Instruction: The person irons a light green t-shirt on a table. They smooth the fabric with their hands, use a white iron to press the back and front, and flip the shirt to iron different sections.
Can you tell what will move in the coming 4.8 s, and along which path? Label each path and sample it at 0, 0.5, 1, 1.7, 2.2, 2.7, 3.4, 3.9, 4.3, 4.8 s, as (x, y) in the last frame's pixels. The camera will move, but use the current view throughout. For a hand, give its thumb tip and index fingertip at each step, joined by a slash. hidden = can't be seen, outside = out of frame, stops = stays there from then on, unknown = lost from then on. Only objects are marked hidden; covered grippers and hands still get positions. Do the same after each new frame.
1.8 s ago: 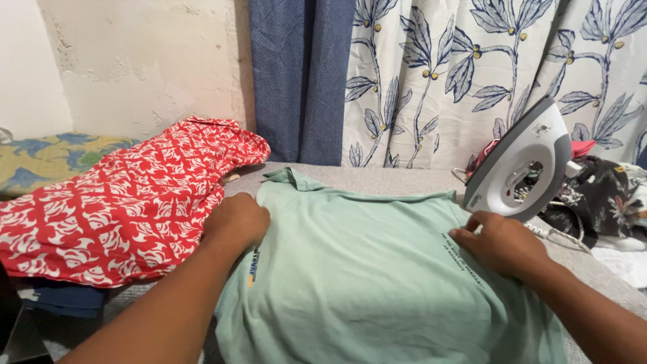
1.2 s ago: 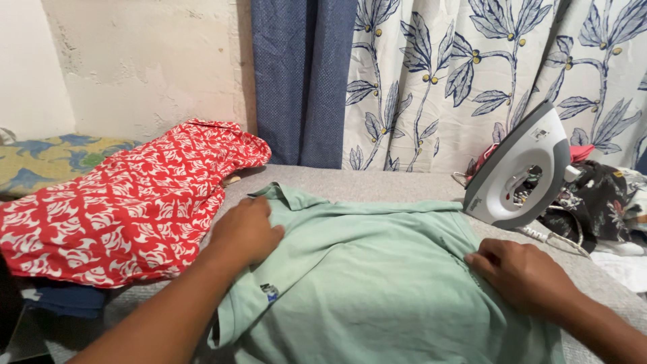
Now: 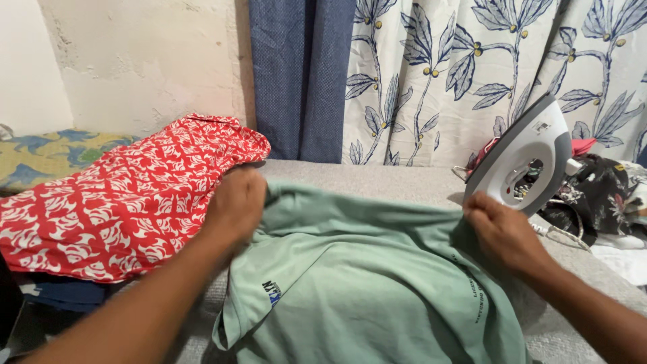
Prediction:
light green t-shirt: (369, 283) (371, 256) (370, 273) (365, 281) (371, 279) (378, 283) (376, 287) (370, 286) stops
left hand: (259, 174)/(257, 186) (276, 142)/(269, 166) (259, 142)/(263, 147) (270, 233)/(237, 231) (258, 208)/(266, 226) (248, 233)/(227, 235) (262, 203)/(254, 201) (253, 179)/(235, 178) (257, 191)/(252, 193) (273, 174)/(277, 190)
right hand: (472, 211)/(466, 214) (478, 127)/(480, 130) (439, 171)/(436, 177) (426, 248)/(442, 226) (482, 239)/(487, 245) (504, 270)/(523, 252) (459, 215)/(466, 212) (442, 207)/(451, 190) (434, 225)/(432, 218) (376, 216)/(376, 199)

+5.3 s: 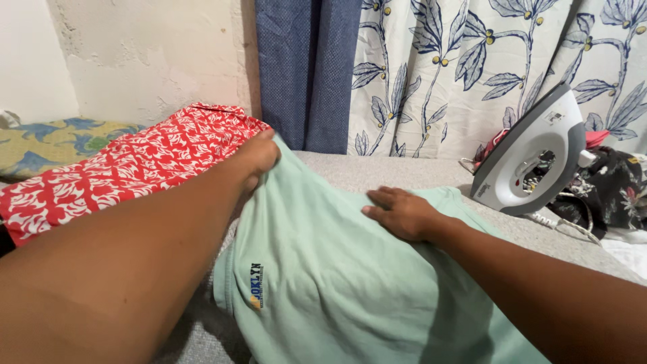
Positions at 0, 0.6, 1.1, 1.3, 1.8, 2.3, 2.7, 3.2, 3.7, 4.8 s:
light green t-shirt: (374, 275) (377, 274) (374, 271) (375, 272) (379, 272) (376, 274) (372, 277) (389, 258) (392, 243) (386, 259)
left hand: (279, 151)/(278, 124) (263, 192)/(258, 177) (270, 194)/(255, 175) (273, 186)/(261, 174) (285, 204)/(262, 175) (264, 189)/(244, 191) (276, 208)/(283, 206) (287, 137)/(294, 153) (295, 148)/(297, 151) (301, 175)/(319, 177)
right hand: (365, 211)/(371, 193) (420, 214)/(428, 197) (449, 222)/(457, 211) (451, 226)/(458, 214) (471, 240)/(481, 231) (449, 208)/(456, 192) (423, 205)/(424, 200) (480, 170)/(478, 178) (491, 160)/(486, 162) (485, 164)/(474, 169)

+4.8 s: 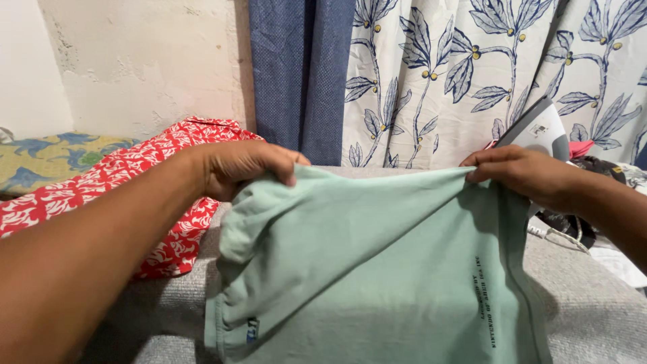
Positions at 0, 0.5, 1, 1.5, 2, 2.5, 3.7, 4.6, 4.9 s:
light green t-shirt: (379, 271) (376, 266) (368, 276) (362, 284) (368, 286) stops
left hand: (294, 189)/(312, 190) (290, 171)/(300, 180) (276, 167)/(274, 168) (266, 172)/(270, 176) (298, 192)/(287, 170) (338, 217)/(330, 202) (300, 208)/(291, 190) (256, 201)/(249, 194) (341, 222)/(333, 209)
right hand: (474, 176)/(464, 181) (459, 174)/(453, 178) (447, 189)/(442, 186) (433, 198)/(436, 192) (446, 217)/(447, 205) (478, 218)/(476, 201) (419, 215)/(428, 208) (450, 225)/(448, 220) (479, 243)/(493, 247)

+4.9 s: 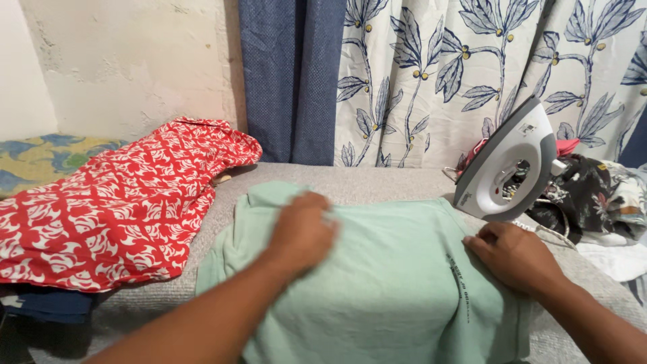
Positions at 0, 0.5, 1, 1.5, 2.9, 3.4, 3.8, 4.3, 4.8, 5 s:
white and gray iron: (506, 162) (506, 162) (506, 162) (506, 162) (506, 162) (507, 161) (470, 160) (401, 221) (394, 207) (404, 227)
left hand: (334, 222)/(325, 209) (414, 249)/(397, 226) (414, 249)/(395, 225) (413, 247)/(396, 222) (367, 228)/(341, 208) (343, 227)/(319, 209) (326, 226)/(307, 208) (292, 227)/(284, 208) stops
right hand: (470, 241)/(483, 244) (480, 233)/(487, 234) (497, 238)/(508, 235) (433, 217)/(429, 210) (480, 224)/(482, 224) (508, 187)/(531, 193) (495, 159)/(503, 148) (412, 199)/(399, 180) (404, 188)/(391, 170) (421, 205)/(405, 190)

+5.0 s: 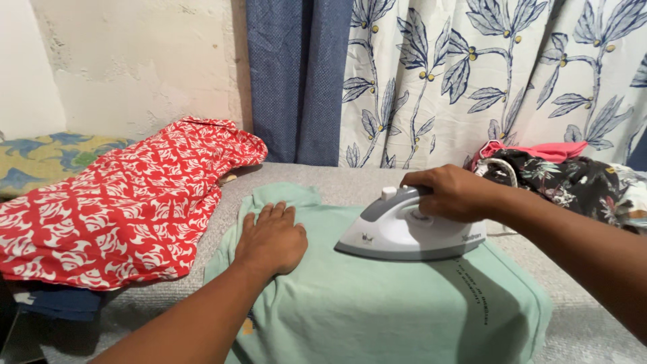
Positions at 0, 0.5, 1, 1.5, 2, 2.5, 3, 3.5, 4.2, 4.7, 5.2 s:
white and gray iron: (409, 229) (395, 204) (430, 198) (454, 237) (439, 229) (360, 238) (428, 221) (362, 235) (428, 222) (382, 228) (392, 250)
left hand: (298, 226)/(288, 207) (300, 226)/(300, 205) (325, 236)/(322, 219) (323, 233)/(320, 211) (304, 235)/(298, 215) (250, 225)/(246, 214) (243, 222)/(234, 218) (241, 223)/(234, 218) stops
right hand: (426, 207)/(410, 191) (406, 185)/(394, 172) (440, 182)/(428, 166) (465, 213)/(457, 200) (446, 210)/(434, 192) (371, 219)/(357, 197) (433, 202)/(423, 187) (370, 214)/(361, 198) (437, 201)/(429, 188) (390, 210)/(379, 193) (399, 230)/(390, 213)

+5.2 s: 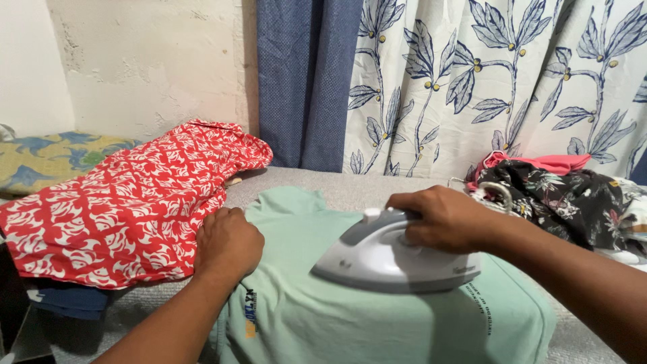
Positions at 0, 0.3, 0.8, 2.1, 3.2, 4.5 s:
white and gray iron: (396, 257) (392, 236) (395, 238) (493, 270) (505, 259) (450, 268)
left hand: (243, 227)/(238, 218) (244, 225)/(238, 213) (244, 225)/(239, 216) (347, 235)/(347, 217) (346, 235)/(346, 217) (302, 235)/(293, 217)
right hand: (403, 237)/(395, 220) (401, 216)/(393, 201) (404, 221)/(395, 203) (496, 250)/(494, 238) (505, 242)/(497, 221) (455, 247)/(450, 236)

